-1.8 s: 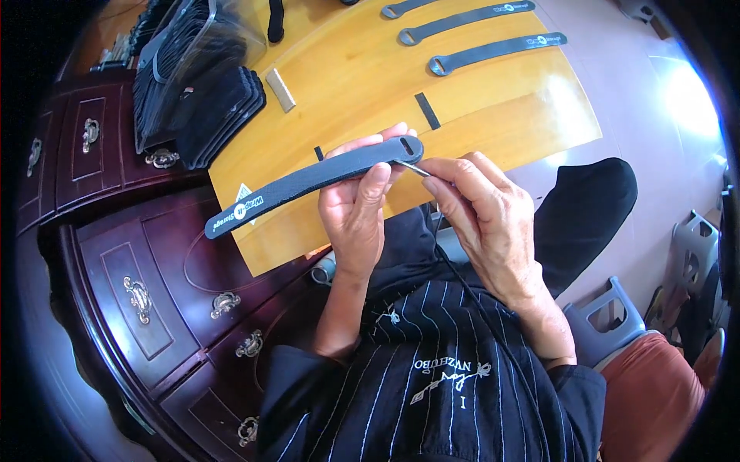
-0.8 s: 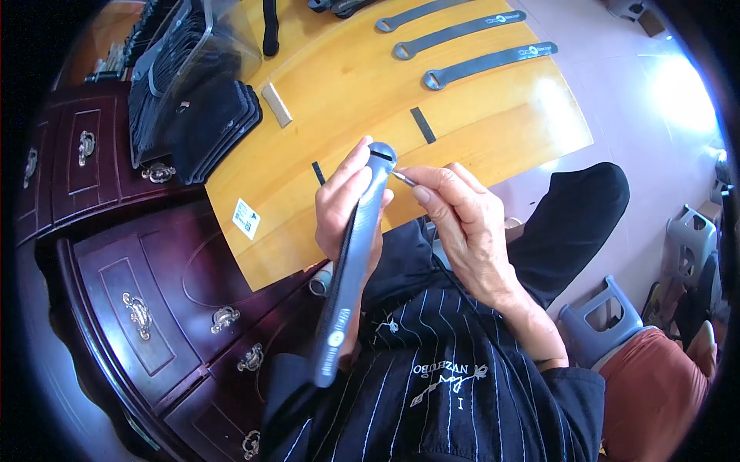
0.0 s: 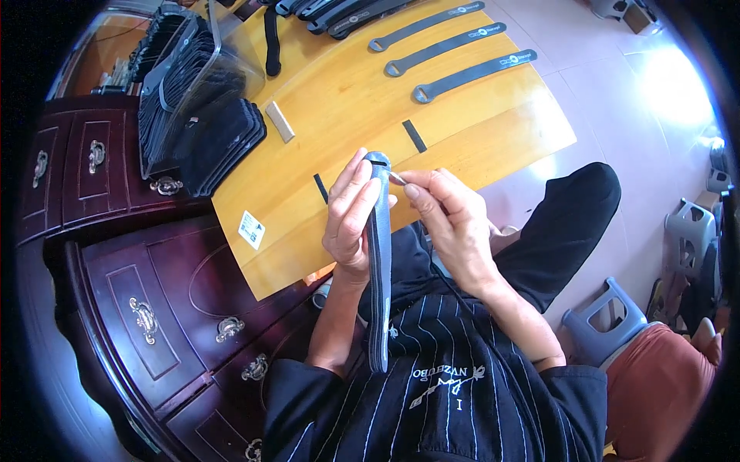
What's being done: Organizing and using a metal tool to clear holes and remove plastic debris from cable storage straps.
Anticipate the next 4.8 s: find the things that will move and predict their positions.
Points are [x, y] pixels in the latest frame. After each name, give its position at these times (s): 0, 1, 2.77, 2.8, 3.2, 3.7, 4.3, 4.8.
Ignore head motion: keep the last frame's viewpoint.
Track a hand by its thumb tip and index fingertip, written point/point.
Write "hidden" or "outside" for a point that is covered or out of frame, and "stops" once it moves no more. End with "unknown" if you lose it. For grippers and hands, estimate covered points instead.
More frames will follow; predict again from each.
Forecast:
metal pick tool with purple handle: [399, 179] [417, 192] hidden hidden hidden [505, 117] [463, 117] [482, 144]
gray cable strap stack: [379, 263] [320, 187] [507, 227] [515, 229] [461, 206] [366, 145] [334, 184] [294, 198]
gray cable strap: hidden hidden [625, 115] [635, 119] [668, 109] [546, 97] [518, 97] [501, 103]
left hand: [390, 193]/[377, 182] [408, 195]/[398, 172] [435, 287]/[445, 299] [441, 290]/[449, 300] [391, 286]/[425, 294] [341, 212]/[391, 204] [359, 239]/[378, 199] [345, 211]/[338, 184]
right hand: [410, 195]/[405, 180] [432, 207]/[429, 187] [666, 75]/[658, 64] [677, 85]/[671, 74] unknown

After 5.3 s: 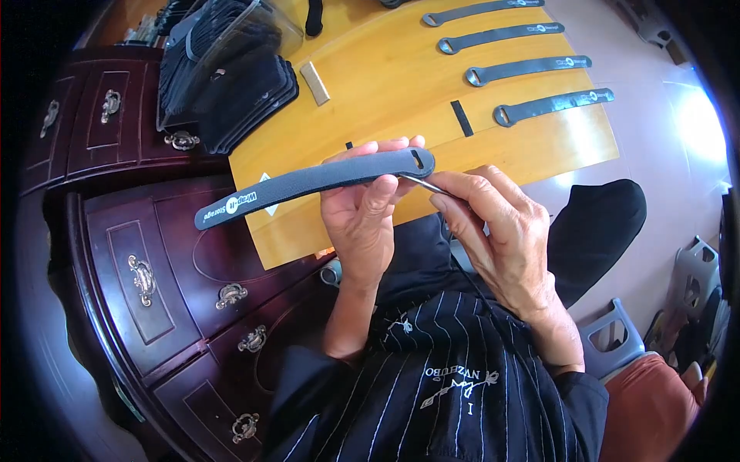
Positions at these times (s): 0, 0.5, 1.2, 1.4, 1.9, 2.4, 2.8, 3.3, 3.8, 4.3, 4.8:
metal pick tool with purple handle: [430, 186] [431, 185] [430, 177] [428, 174] [421, 164] [430, 164] [439, 164] [451, 164] [452, 160] [449, 174] [459, 162]
gray cable strap stack: [314, 178] [317, 173] [355, 246] [386, 265] [403, 260] [538, 196] [483, 232] [266, 200] [311, 140] [331, 131] [329, 105]
left hand: [388, 179]/[370, 142] [388, 177]/[373, 144] [408, 179]/[378, 166] [410, 177]/[387, 174] [416, 178]/[397, 173] [458, 243]/[457, 239] [465, 186]/[464, 183] [372, 180]/[378, 176] [460, 176]/[421, 131] [440, 175]/[430, 149] [430, 172]/[439, 177]
right hand: [440, 207]/[438, 180] [446, 205]/[441, 182] [454, 191]/[442, 167] [439, 195]/[431, 165] [432, 181]/[425, 160] [474, 139]/[469, 104] [463, 148]/[457, 100] [456, 172]/[446, 144] [474, 197]/[467, 165] [463, 187]/[460, 172] [469, 174]/[466, 155]

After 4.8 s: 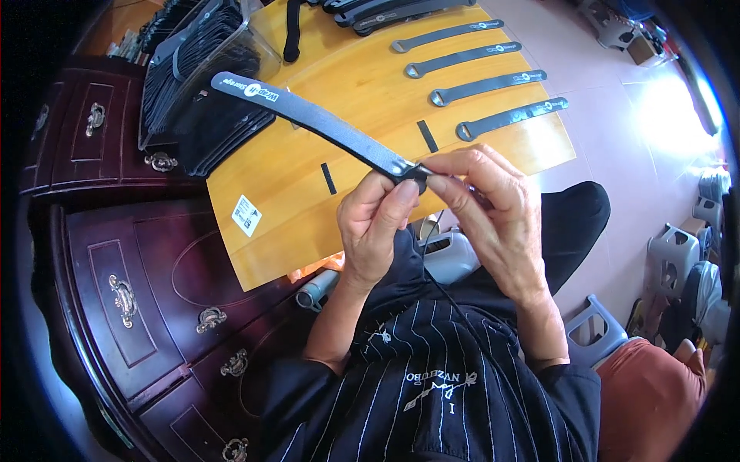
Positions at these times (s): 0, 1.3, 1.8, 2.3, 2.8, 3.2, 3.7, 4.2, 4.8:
metal pick tool with purple handle: [430, 173] hidden hidden hidden [597, 253] [492, 190] [447, 192] [470, 156] [465, 116]
gray cable strap stack: [321, 122] [290, 105] [317, 81] [321, 86] stops
gray cable strap: hidden hidden [680, 250] [663, 265] [521, 272] [423, 209] [363, 200] [380, 182] [371, 153]
left hand: [404, 185]/[411, 190] [309, 196]/[304, 219] [329, 112]/[325, 135] [313, 122]/[306, 110] [488, 238]/[500, 192] [415, 201]/[412, 189] [307, 185]/[303, 173] [306, 195]/[308, 188] [288, 185]/[295, 182]

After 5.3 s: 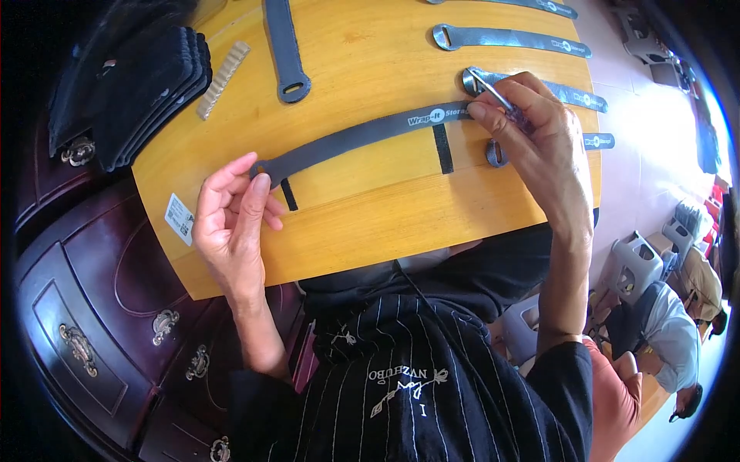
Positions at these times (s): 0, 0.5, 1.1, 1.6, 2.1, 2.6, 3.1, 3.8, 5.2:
metal pick tool with purple handle: [499, 99] [486, 90] [488, 89] [488, 88] [472, 93] [477, 87] [483, 86] [552, 84] [536, 131]
gray cable strap: [553, 91] [553, 91] [553, 91] [553, 91] [553, 91] [553, 91] [553, 91] [530, 87] [354, 152]
left hand: [262, 178]/[253, 157] [254, 164]/[247, 157] [264, 158]/[260, 151] [271, 158]/[264, 151] [267, 162]/[262, 156] [267, 166]/[264, 159] [313, 158]/[301, 126] [444, 173]/[442, 109] [266, 177]/[255, 174]
right hand: [478, 107]/[482, 102] [462, 104]/[479, 99] [462, 103]/[483, 106] [470, 103]/[486, 107] [465, 105]/[479, 105] [463, 102]/[484, 101] [467, 101]/[485, 97] [543, 92]/[549, 82] [496, 140]/[509, 138]

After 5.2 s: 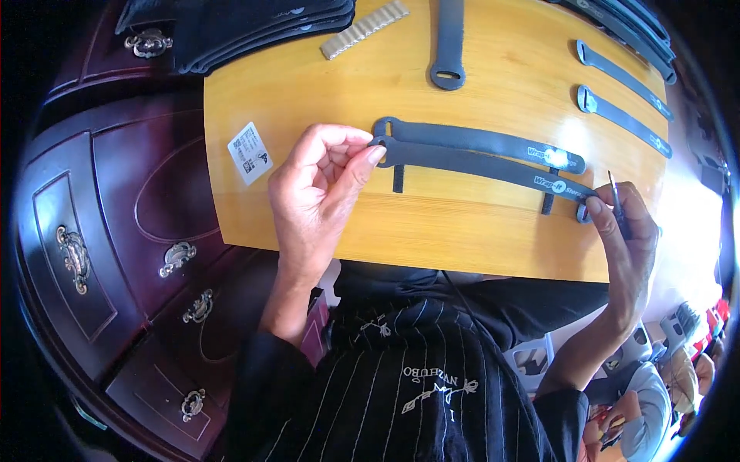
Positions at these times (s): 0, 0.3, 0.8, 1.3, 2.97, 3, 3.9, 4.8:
metal pick tool with purple handle: [619, 208] [613, 192] [611, 188] [613, 187] [603, 168] [603, 169] [572, 160] [597, 237]
gray cable strap: [584, 214] [584, 214] [584, 214] [584, 214] [584, 214] [584, 214] [584, 214] [501, 210]
gray cable strap: [486, 165] [482, 159] [484, 157] [485, 156] [483, 155] [482, 155] [481, 148] [483, 149]
left hand: [378, 148]/[368, 140] [380, 145]/[371, 135] [383, 142]/[373, 133] [387, 141]/[375, 135] [378, 142]/[366, 137] [382, 142]/[371, 137] [409, 150]/[412, 141] [424, 206]/[426, 196]
right hand: [588, 202]/[594, 202] [584, 194]/[591, 193] [583, 190]/[589, 190] [584, 187]/[592, 192] [575, 174]/[586, 181] [576, 174]/[587, 181] [559, 165]/[571, 164] [576, 238]/[589, 229]

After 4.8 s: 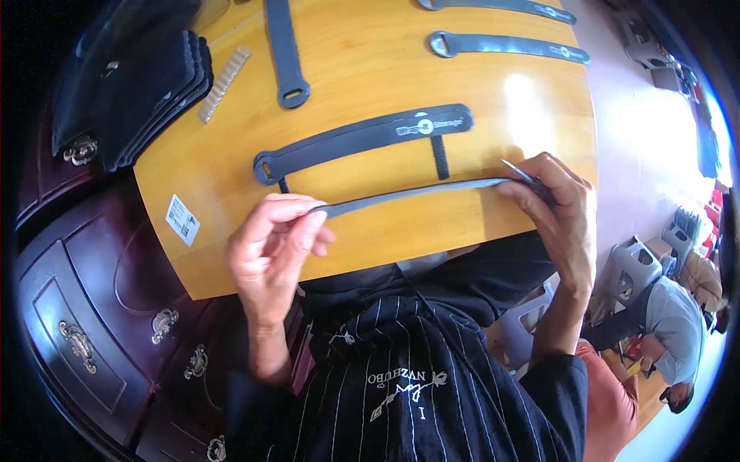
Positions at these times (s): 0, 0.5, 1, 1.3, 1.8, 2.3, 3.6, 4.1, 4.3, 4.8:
metal pick tool with purple handle: [528, 180] [546, 149] [538, 132] [534, 131] [539, 138] [513, 133] [517, 117] [442, 123] [527, 42] [538, 186]
gray cable strap: [416, 191] [390, 176] [377, 161] [373, 159] [376, 158] [367, 156] [361, 151] [360, 147] [371, 145] [363, 145]
gray cable strap: [511, 45] [511, 45] [511, 45] [511, 45] [511, 45] [511, 45] [511, 45] [511, 45] [506, 46] [481, 179]
left hand: [317, 219]/[313, 209] [270, 204]/[269, 185] [274, 183]/[261, 173] [274, 180]/[259, 177] [278, 176]/[265, 173] [268, 183]/[254, 178] [265, 183]/[261, 173] [305, 175]/[299, 162] [304, 176]/[299, 162] [387, 226]/[372, 174]
right hand: [503, 190]/[516, 174] [508, 169]/[524, 165] [504, 151]/[519, 150] [498, 147]/[513, 148] [498, 142]/[513, 148] [472, 138]/[496, 150] [475, 124]/[488, 124] [420, 130]/[449, 123] [505, 50]/[514, 42] [505, 182]/[516, 163]

